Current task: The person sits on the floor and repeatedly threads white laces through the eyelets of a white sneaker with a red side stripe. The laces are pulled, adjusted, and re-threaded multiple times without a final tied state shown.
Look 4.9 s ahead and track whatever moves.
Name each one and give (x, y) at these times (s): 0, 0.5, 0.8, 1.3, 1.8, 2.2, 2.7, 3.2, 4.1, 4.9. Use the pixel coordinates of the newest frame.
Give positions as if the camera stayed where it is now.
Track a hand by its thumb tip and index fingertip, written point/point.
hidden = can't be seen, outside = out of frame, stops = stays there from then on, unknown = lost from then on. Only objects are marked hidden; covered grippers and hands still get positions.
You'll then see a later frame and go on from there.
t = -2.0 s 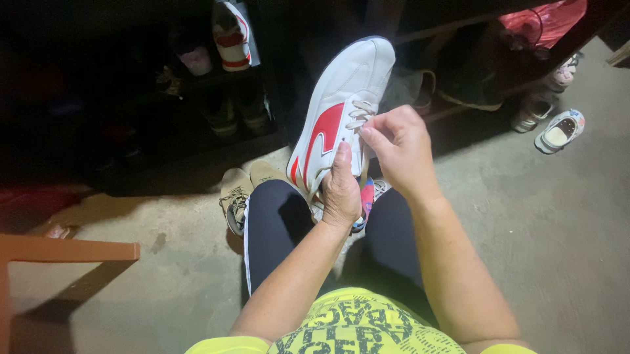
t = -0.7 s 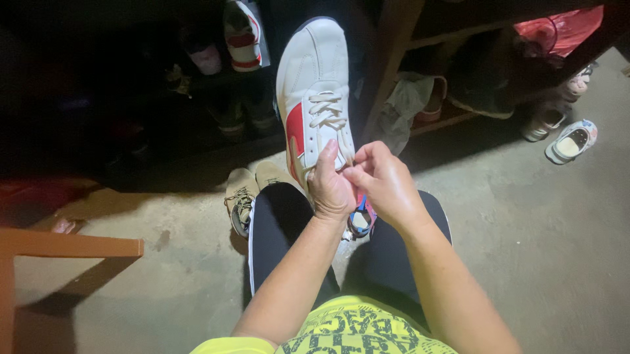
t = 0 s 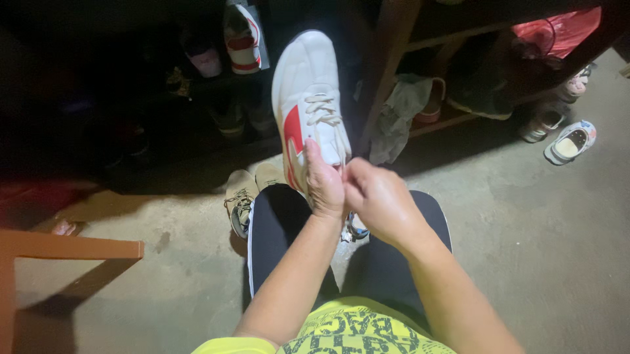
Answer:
white sneaker with red stripe: (310, 108) (301, 106) (311, 105) (312, 107) (323, 109) (352, 114) (341, 113) (370, 130) (412, 118) (399, 168)
white shoelace: (323, 112) (315, 112) (322, 116) (322, 117) (331, 122) (350, 124) (342, 121) (370, 148) (352, 140) (278, 137)
left hand: (304, 141)/(328, 128) (295, 143)/(322, 119) (301, 146)/(327, 119) (301, 143)/(325, 120) (306, 146)/(335, 127) (313, 140)/(342, 121) (308, 131)/(335, 117) (349, 144)/(360, 132) (311, 130)/(315, 124) (50, 49)/(64, 41)
right hand: (346, 186)/(353, 184) (340, 163)/(348, 159) (340, 162)/(354, 158) (340, 170)/(344, 169) (347, 189)/(345, 188) (368, 141)/(379, 133) (359, 159)/(357, 164) (425, 118)/(434, 105) (471, 110)/(487, 102) (453, 157)/(454, 158)

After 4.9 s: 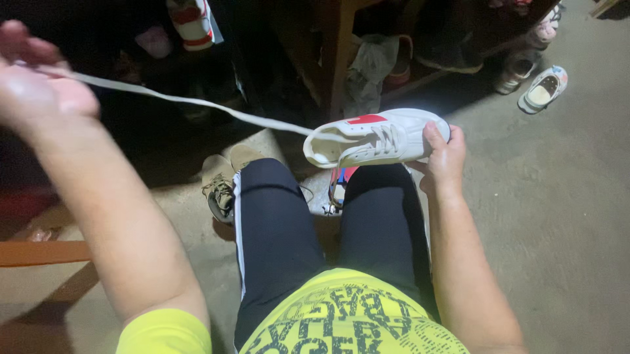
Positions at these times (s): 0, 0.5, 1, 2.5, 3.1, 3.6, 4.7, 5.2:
white sneaker with red stripe: (379, 139) (356, 119) (386, 110) (364, 90) (315, 85) (303, 86) (341, 151) (342, 154)
white shoelace: (251, 118) (350, 129) (334, 116) (357, 108) (317, 99) (313, 99) (402, 128) (411, 145)
left hand: outside (306, 141)/(297, 125) (289, 114)/(290, 119) (305, 126)/(327, 113) (289, 129)/(313, 110) (285, 133)/(310, 115) (299, 149)/(319, 144) (322, 149)/(334, 143)
right hand: (432, 122)/(434, 123) (412, 105)/(419, 105) (446, 95)/(449, 96) (394, 35)/(401, 25) (334, 124)/(337, 116) (313, 133)/(322, 128) (578, 96)/(576, 96) unknown

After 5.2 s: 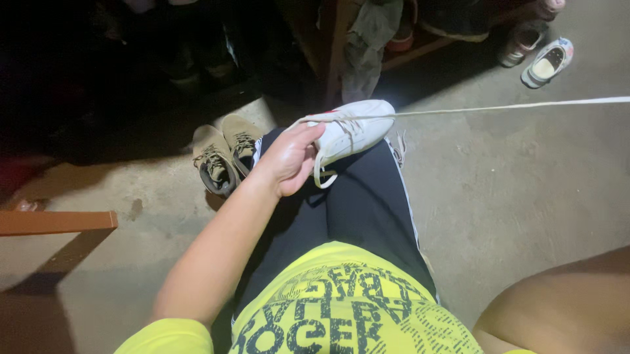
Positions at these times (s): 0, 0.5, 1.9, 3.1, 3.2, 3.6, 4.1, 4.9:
white sneaker with red stripe: (343, 131) (343, 128) (339, 133) (323, 135) (321, 132) (317, 115) (354, 101) (381, 78)
white shoelace: (419, 119) (427, 136) (339, 128) (320, 132) (316, 130) (304, 123) (269, 94) (261, 100)
left hand: (321, 125)/(334, 119) (328, 125)/(325, 111) (330, 147)/(335, 136) (293, 147)/(299, 142) (288, 146)/(292, 142) (242, 126)/(242, 121) (123, 82)/(120, 85) (83, 110)/(82, 108)

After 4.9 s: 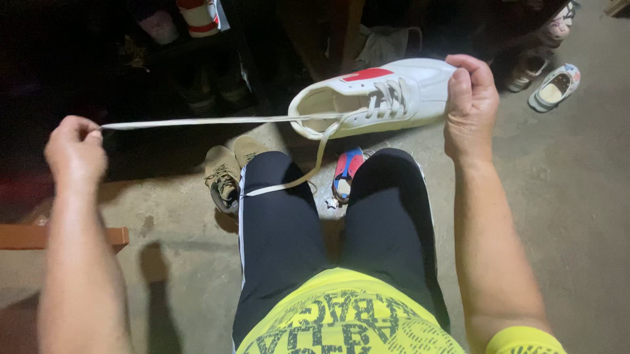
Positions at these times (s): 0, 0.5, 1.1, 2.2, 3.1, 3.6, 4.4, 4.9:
white sneaker with red stripe: (379, 99) (372, 83) (372, 80) (378, 95) (376, 87) (370, 93) (353, 170) (350, 181)
white shoelace: (266, 119) (363, 98) (373, 95) (349, 127) (351, 130) (342, 121) (338, 137) (352, 167)
left hand: (98, 128)/(97, 126) (298, 107)/(311, 104) (319, 137)/(318, 127) (317, 151)/(323, 148) (338, 173)/(333, 171) (310, 127)/(309, 130) (330, 88)/(315, 98) (421, 113)/(411, 92)
right hand: (457, 72)/(451, 64) (454, 51)/(448, 39) (463, 53)/(463, 32) (460, 72)/(456, 57) (469, 76)/(469, 54) (446, 81)/(449, 58) (409, 149)/(405, 143) (392, 121)/(354, 111)

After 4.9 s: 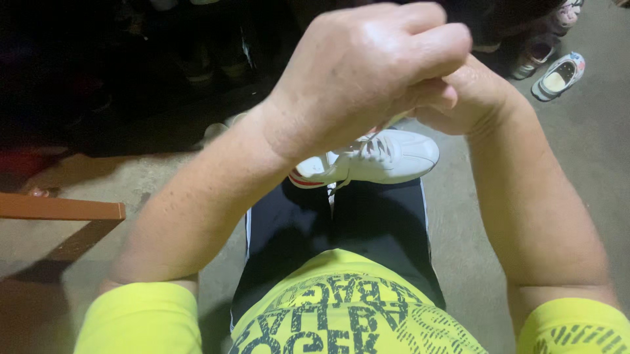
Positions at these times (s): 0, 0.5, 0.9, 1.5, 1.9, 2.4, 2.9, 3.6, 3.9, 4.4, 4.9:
white sneaker with red stripe: (366, 159) (366, 159) (366, 159) (363, 157) (353, 162) (353, 163) (352, 161) (359, 154) (368, 134) (413, 105) (462, 76)
white shoelace: (369, 140) (418, 115) (432, 116) (372, 147) (367, 167) (367, 165) (356, 168) (374, 139) (373, 129) (390, 93) (406, 90)
right hand: (414, 92)/(371, 84) (465, 30)/(446, 26) (519, 32)/(507, 31) (395, 134)/(395, 128) (365, 145)/(367, 139) (366, 144)/(368, 142) (352, 150)/(356, 145) (425, 134)/(408, 132) (444, 103)/(424, 92) (440, 116)/(412, 62) (522, 68)/(481, 17)

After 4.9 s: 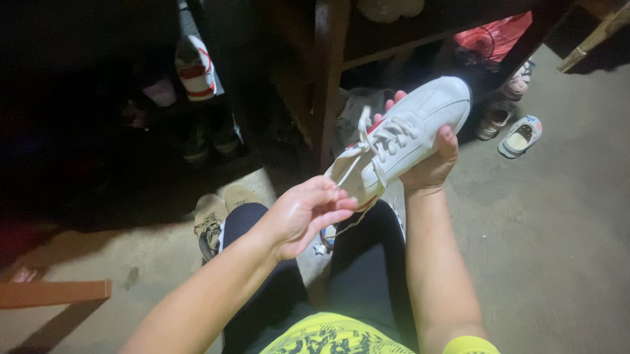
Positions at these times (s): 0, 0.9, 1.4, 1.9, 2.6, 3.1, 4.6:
white sneaker with red stripe: (399, 141) (533, 87) (443, 107) (385, 129) (323, 122) (312, 136) (324, 145)
white shoelace: (366, 148) (379, 149) (434, 122) (369, 153) (327, 128) (327, 138) (329, 153)
left hand: (332, 192)/(334, 193) (251, 223)/(256, 227) (314, 174)/(316, 166) (324, 171)/(344, 160) (303, 161)/(312, 156) (301, 164)/(305, 150) (296, 161)/(303, 149)
right hand: (450, 129)/(418, 91) (626, 89)/(578, 32) (526, 100)/(479, 41) (452, 123)/(390, 72) (329, 150)/(335, 142) (328, 152)/(327, 151) (375, 118)/(367, 113)

